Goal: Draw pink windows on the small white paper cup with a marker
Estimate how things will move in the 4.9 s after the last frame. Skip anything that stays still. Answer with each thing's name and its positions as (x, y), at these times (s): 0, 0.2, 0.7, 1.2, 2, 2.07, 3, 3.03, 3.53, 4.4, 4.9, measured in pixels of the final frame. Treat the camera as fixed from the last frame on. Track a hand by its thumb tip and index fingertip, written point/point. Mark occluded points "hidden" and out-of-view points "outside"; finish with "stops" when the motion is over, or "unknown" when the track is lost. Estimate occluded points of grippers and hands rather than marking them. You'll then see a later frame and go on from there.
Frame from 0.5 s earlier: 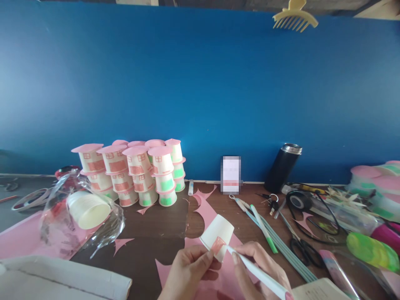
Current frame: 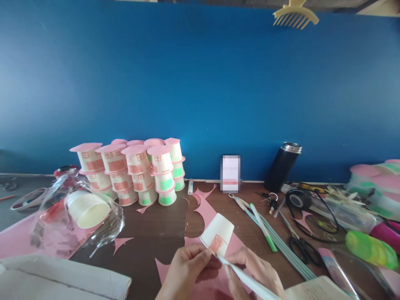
left hand: (213, 247)/(218, 259) (214, 247)/(218, 258) (213, 245)/(217, 256) (213, 245)/(217, 257) (210, 242)/(214, 253) (209, 242)/(213, 254) stops

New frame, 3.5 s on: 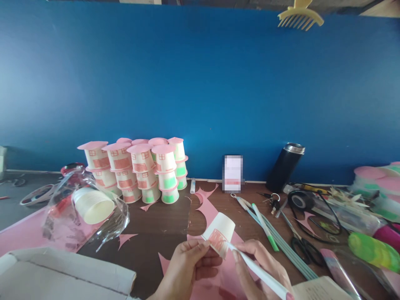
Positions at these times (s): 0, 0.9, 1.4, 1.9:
left hand: (212, 239)/(215, 251) (212, 239)/(216, 250) (209, 238)/(214, 248) (206, 237)/(209, 242)
right hand: (236, 256)/(236, 256) (238, 255)/(239, 258) (233, 261)/(233, 264) (242, 252)/(240, 247)

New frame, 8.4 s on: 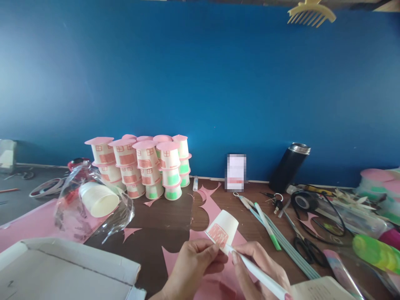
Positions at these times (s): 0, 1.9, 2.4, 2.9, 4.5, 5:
small white paper cup with pink drawing: (223, 230) (222, 228) (223, 229) (222, 229) (231, 234) (229, 234)
left hand: (223, 241)/(226, 256) (223, 253)/(226, 267) (223, 251)/(229, 271) (218, 252)/(217, 275) (222, 255)/(231, 271) (221, 256)/(225, 276)

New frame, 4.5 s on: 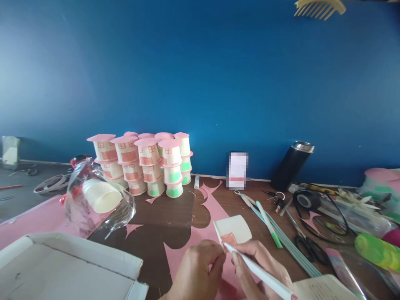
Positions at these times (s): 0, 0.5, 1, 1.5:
left hand: (223, 252)/(232, 268) (222, 253)/(226, 272) (217, 253)/(211, 266) (218, 252)/(210, 266)

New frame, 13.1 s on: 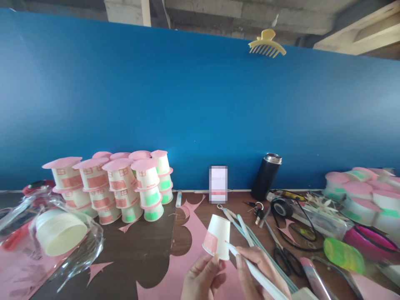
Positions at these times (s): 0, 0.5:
small white paper cup with pink drawing: (217, 237) (226, 243)

